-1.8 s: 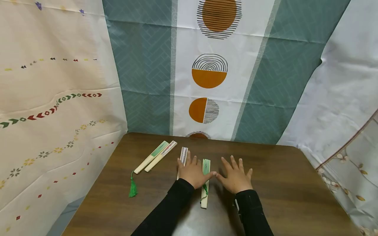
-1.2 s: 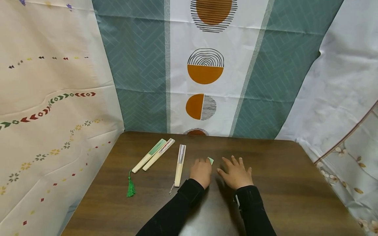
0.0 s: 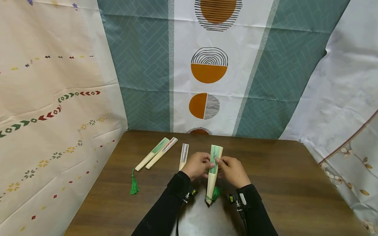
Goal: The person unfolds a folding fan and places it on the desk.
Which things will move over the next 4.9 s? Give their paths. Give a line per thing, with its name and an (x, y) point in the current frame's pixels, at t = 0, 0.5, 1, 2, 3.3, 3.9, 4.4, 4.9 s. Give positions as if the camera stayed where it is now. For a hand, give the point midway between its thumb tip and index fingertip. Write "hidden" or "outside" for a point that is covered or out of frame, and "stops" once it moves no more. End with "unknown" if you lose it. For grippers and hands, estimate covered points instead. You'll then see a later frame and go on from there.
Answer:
green folding fan with tassel: (214, 171) (215, 170) (216, 166) (217, 162) (218, 156) (217, 153) (217, 149) (217, 147)
left hand: (212, 167) (213, 165) (211, 161) (208, 157) (204, 153) (200, 151) (199, 147) (198, 145)
right hand: (214, 162) (216, 161) (220, 159) (225, 157) (231, 155) (234, 154) stops

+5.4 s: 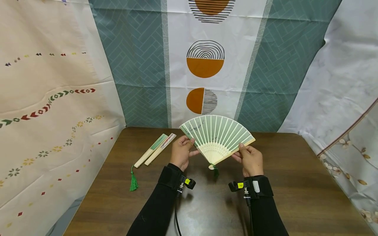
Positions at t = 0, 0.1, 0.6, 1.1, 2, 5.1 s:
green folding fan with tassel: (215, 138) (215, 137) (216, 134) (216, 131) (217, 124) (286, 154)
left hand: (193, 140) (193, 139) (189, 138) (188, 139) (186, 138) (240, 143)
right hand: (237, 145) (238, 145) (241, 143) (242, 142) (248, 142) (296, 171)

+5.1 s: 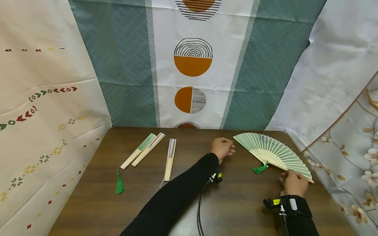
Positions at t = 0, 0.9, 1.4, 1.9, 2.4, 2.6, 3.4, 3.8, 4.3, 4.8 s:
sheer white folding fan with pink print: (170, 159) (170, 159) (177, 153) (177, 156) (182, 160) (182, 159) (184, 155) (185, 150) (186, 145) (186, 141)
left hand: (228, 142) (172, 159) (172, 159) (179, 153) (185, 153) (185, 153) (184, 151) (183, 148) (179, 145) (177, 141)
right hand: (281, 169) (180, 160) (180, 161) (185, 152) (186, 152) (186, 152) (189, 152) (192, 149) (197, 146) (201, 144)

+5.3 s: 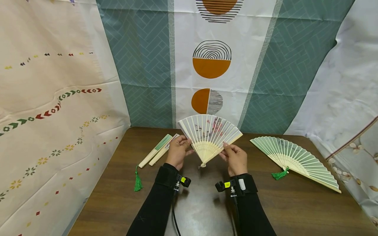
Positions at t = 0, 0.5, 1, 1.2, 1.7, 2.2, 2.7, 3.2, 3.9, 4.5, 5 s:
sheer white folding fan with pink print: (208, 136) (208, 135) (208, 129) (208, 128) (212, 125) (213, 125) (216, 125) (244, 148) (274, 184) stops
left hand: (190, 141) (188, 139) (185, 137) (185, 136) (186, 137) (187, 139) (189, 139) (214, 153) (240, 179) (242, 178) (237, 175)
right hand: (222, 145) (224, 144) (228, 143) (229, 142) (236, 145) (237, 145) (240, 145) (269, 168) (297, 209) (300, 209) (306, 213)

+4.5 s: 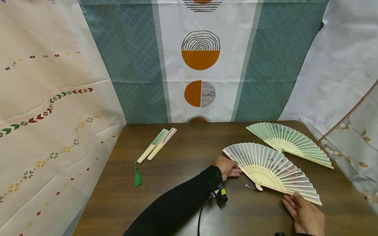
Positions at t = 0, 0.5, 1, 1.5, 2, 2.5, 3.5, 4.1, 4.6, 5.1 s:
white folding fan with red blossoms: (162, 144) (162, 144) (162, 144) (162, 144) (167, 138) (174, 139) (201, 148) (197, 142) (198, 141) (198, 139)
left hand: (237, 166) (232, 164) (188, 140) (173, 143) (173, 152) (169, 147) (198, 143) (199, 143) (197, 142) (196, 141)
right hand: (293, 191) (300, 195) (283, 176) (206, 149) (191, 147) (194, 147) (199, 138) (200, 139) (202, 139) (204, 138)

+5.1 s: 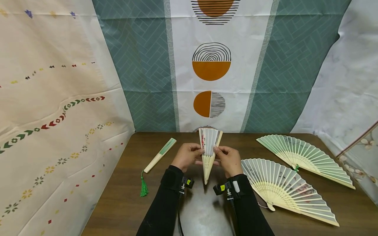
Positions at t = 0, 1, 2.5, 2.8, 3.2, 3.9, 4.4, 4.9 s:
white folding fan with red blossoms: (209, 153) (209, 148) (209, 140) (209, 138) (209, 135) (208, 130) (207, 127) (207, 124)
left hand: (203, 151) (200, 148) (193, 141) (192, 140) (190, 138) (186, 135) (183, 134) (181, 132)
right hand: (212, 148) (216, 146) (224, 144) (225, 143) (227, 142) (228, 141) (228, 141) (231, 140)

